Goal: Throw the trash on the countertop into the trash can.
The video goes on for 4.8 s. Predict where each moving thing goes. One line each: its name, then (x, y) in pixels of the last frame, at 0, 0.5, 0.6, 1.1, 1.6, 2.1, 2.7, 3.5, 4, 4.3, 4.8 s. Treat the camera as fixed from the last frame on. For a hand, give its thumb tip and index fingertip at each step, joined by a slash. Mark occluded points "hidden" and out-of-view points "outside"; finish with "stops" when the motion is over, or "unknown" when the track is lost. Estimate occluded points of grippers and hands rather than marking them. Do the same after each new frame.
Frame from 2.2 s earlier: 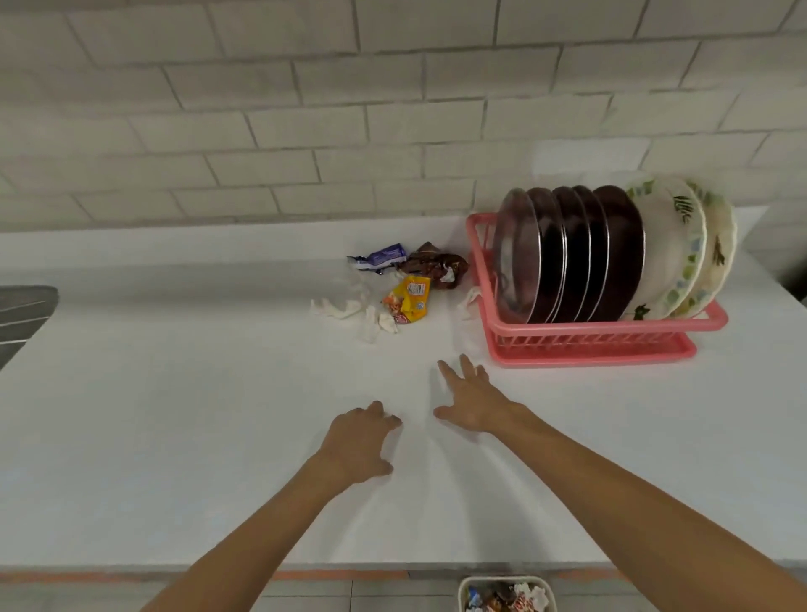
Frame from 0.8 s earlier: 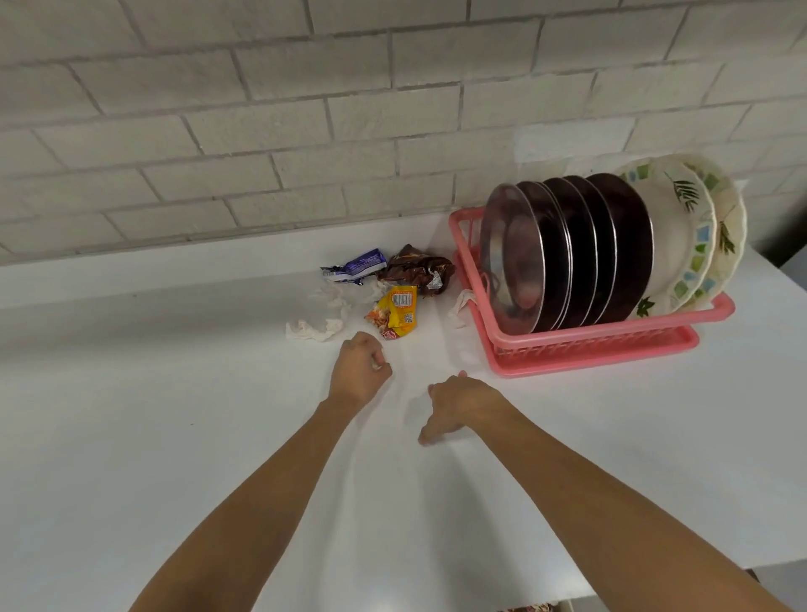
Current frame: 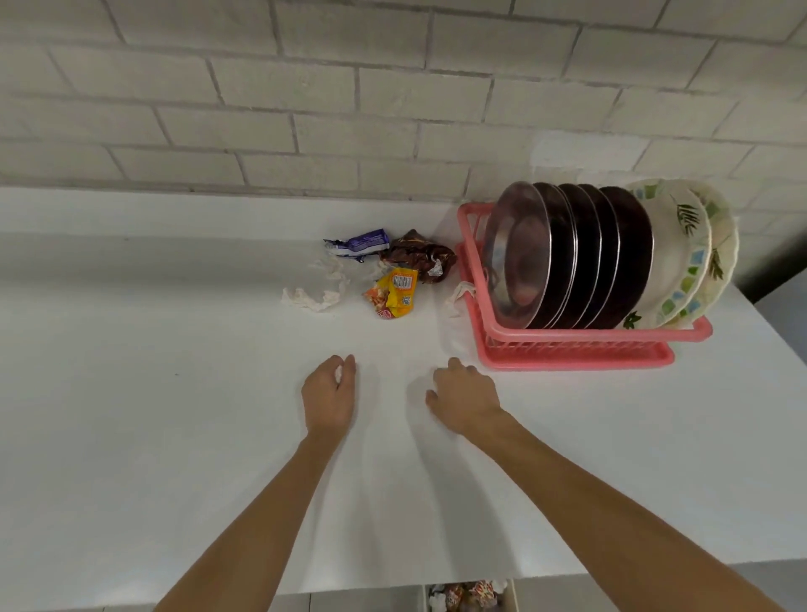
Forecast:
long twisted white tissue: (311, 299) (311, 299) (311, 299) (311, 299) (311, 299) (311, 299) (325, 306) (340, 375) (344, 407) (377, 452) outside
small crumpled white tissue: (339, 374) (352, 360) (351, 359) (352, 359) (350, 360) (341, 356) hidden hidden hidden hidden hidden
white tissue strip: (460, 294) (467, 293) (467, 297) (411, 342) (406, 357) hidden hidden hidden (394, 402) (415, 442) (515, 563)
left hand: (346, 358)/(344, 384) (355, 346)/(356, 362) (353, 346)/(355, 361) (355, 345)/(354, 359) (355, 348)/(353, 358) (348, 345)/(354, 347) (321, 324)/(320, 305) (351, 377)/(359, 377) (360, 397)/(354, 421) (388, 454)/(381, 460) outside
right hand: (431, 387)/(441, 376) (437, 332)/(448, 304) (431, 331)/(441, 314) (417, 358)/(405, 340) (407, 363)/(405, 352) (402, 354)/(403, 364) (391, 339)/(395, 355) (391, 341)/(395, 357) (398, 390)/(399, 414) (420, 430)/(420, 455) (540, 591)/outside

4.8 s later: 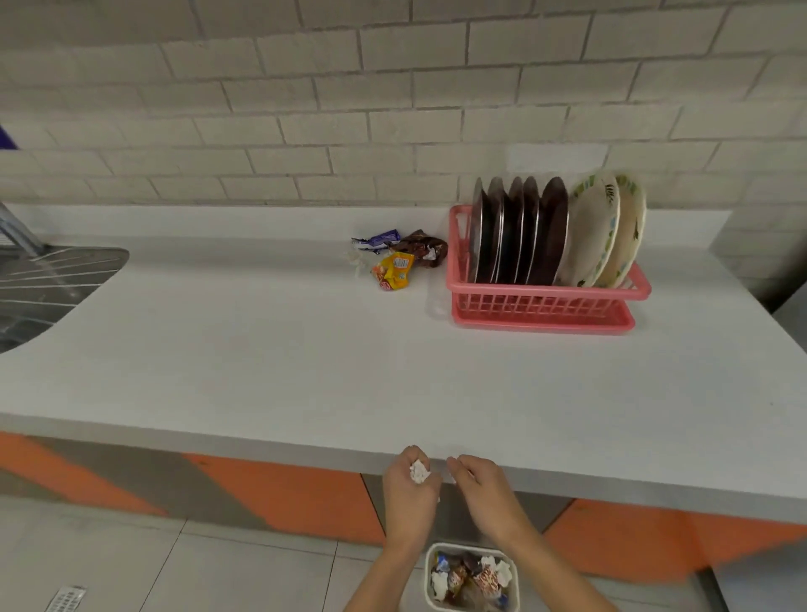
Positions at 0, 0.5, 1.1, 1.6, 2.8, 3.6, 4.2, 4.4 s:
long twisted white tissue: (419, 472) (443, 553) (460, 531) (443, 586) (466, 585) stops
white tissue strip: (433, 437) (513, 558) hidden hidden (513, 596) stops
left hand: (430, 485)/(428, 480) (447, 553)/(453, 557) (472, 519)/(469, 540) (467, 587)/(453, 600) (457, 595)/(464, 593) (501, 595)/(520, 593) (440, 452)/(462, 451) (407, 391)/(427, 389)
right hand: (449, 459)/(458, 492) (488, 533)/(478, 551) (500, 519)/(521, 567) outside (492, 599)/(489, 600) (540, 593)/(530, 605) (506, 440)/(494, 438) (468, 392)/(456, 387)

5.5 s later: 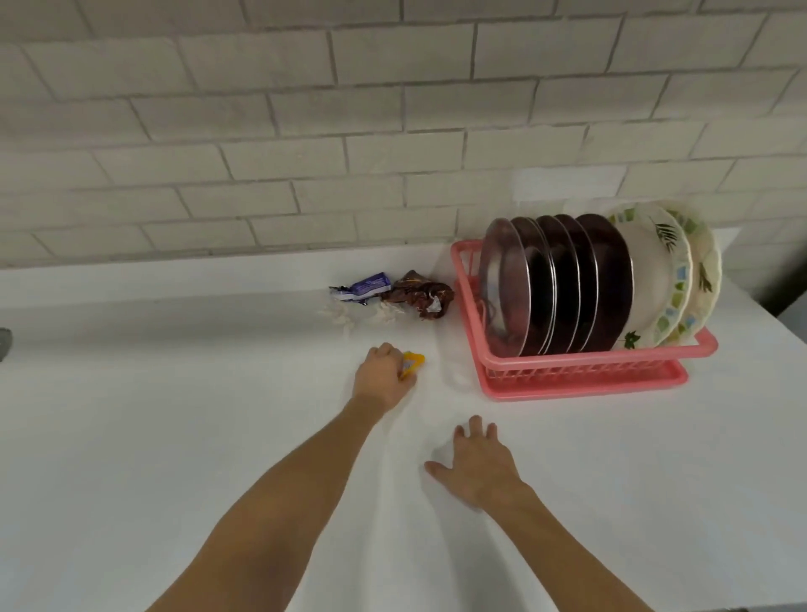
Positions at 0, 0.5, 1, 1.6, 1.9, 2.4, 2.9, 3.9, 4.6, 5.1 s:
yellow snack wrapper: (411, 363) (382, 409) (370, 396) (361, 380) (357, 379) (354, 375) (354, 376) (454, 575) outside outside
brown snack wrapper: (421, 295) (421, 295) (421, 295) (411, 288) (397, 294) (400, 303) (428, 402) (556, 600) outside outside
left hand: (410, 374)/(398, 369) (383, 413)/(390, 412) (367, 407)/(375, 412) (366, 385)/(369, 394) (362, 385)/(364, 394) (359, 381)/(364, 391) (362, 379)/(370, 388) (443, 528)/(456, 533) outside outside
right hand: (428, 461)/(463, 428) (436, 463)/(460, 423) (444, 428)/(458, 421) (394, 316)/(410, 283) (395, 316)/(409, 292) (408, 304)/(413, 310) (440, 410)/(432, 404) (547, 532)/(526, 536) outside outside

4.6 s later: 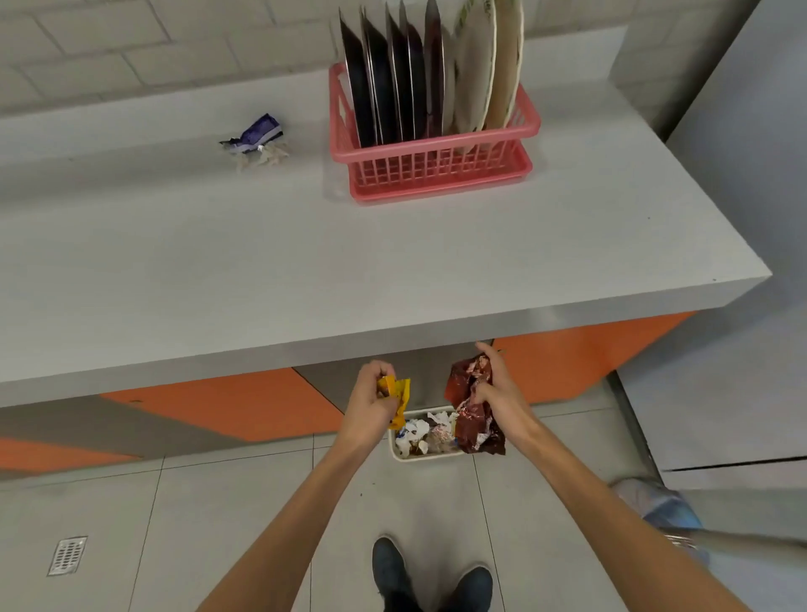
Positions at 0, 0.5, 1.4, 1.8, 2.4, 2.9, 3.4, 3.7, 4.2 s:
yellow snack wrapper: (396, 399) (408, 432) (416, 427) (422, 428) (418, 430) (414, 436) stops
brown snack wrapper: (474, 406) (466, 444) (440, 433) stops
left hand: (387, 412)/(395, 386) (417, 428)/(413, 406) (425, 434)/(422, 428) (426, 436)/(426, 435) (422, 435)/(420, 429) (422, 434)/(428, 437) (407, 445)/(415, 446) (378, 442)/(390, 456) (335, 362)/(351, 394)
right hand: (477, 398)/(474, 344) (462, 432)/(481, 403) (451, 438)/(453, 435) (460, 438)/(456, 436) (452, 439)/(458, 435) (453, 432)/(458, 444) (443, 446)/(448, 460) (442, 468)/(442, 474) (393, 360)/(391, 370)

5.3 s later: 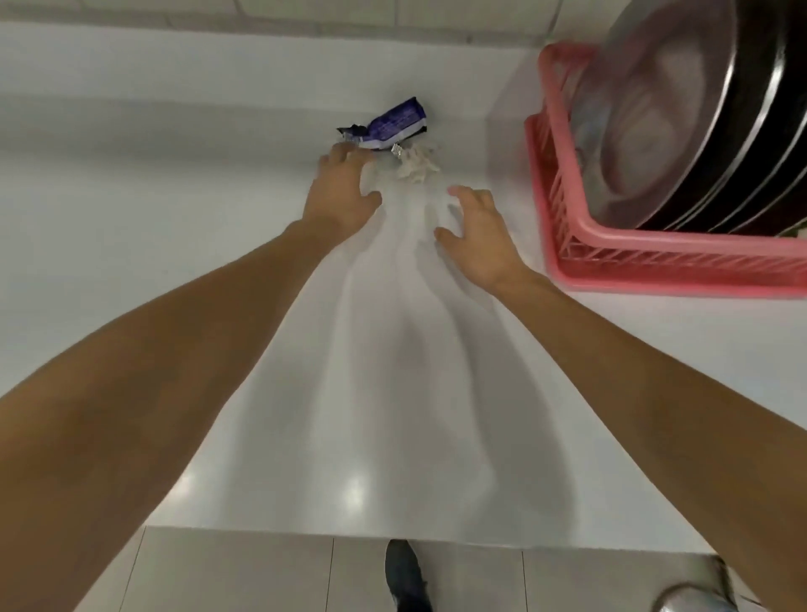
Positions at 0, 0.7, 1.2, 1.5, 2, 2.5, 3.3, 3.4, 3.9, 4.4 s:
purple snack wrapper: (388, 126) (410, 132) (397, 137) (381, 149) (393, 238) (436, 385) (557, 577) (536, 543) (512, 509) hidden
crumpled white tissue wad: (416, 163) (411, 160) (423, 162) (439, 161) (453, 247) (519, 404) outside (579, 587) (522, 487) (520, 495)
thin ragged white tissue: (371, 168) (387, 143) hidden hidden hidden (449, 448) hidden hidden hidden hidden
left hand: (372, 194)/(370, 158) (383, 141)/(389, 138) (372, 130)/(372, 145) (380, 151)/(371, 158) (389, 248)/(377, 260) (442, 407)/(447, 437) (561, 573)/(561, 596) (541, 544)/(541, 562) (514, 512)/(511, 516) (482, 518)/(485, 519)
right hand: (440, 229)/(450, 189) (406, 159)/(411, 157) (425, 151)/(422, 165) (416, 144)/(437, 166) (431, 225)/(447, 269) (517, 403)/(562, 464) (609, 608)/outside (580, 576)/(583, 587) (525, 498)/(523, 483) (533, 504)/(522, 487)

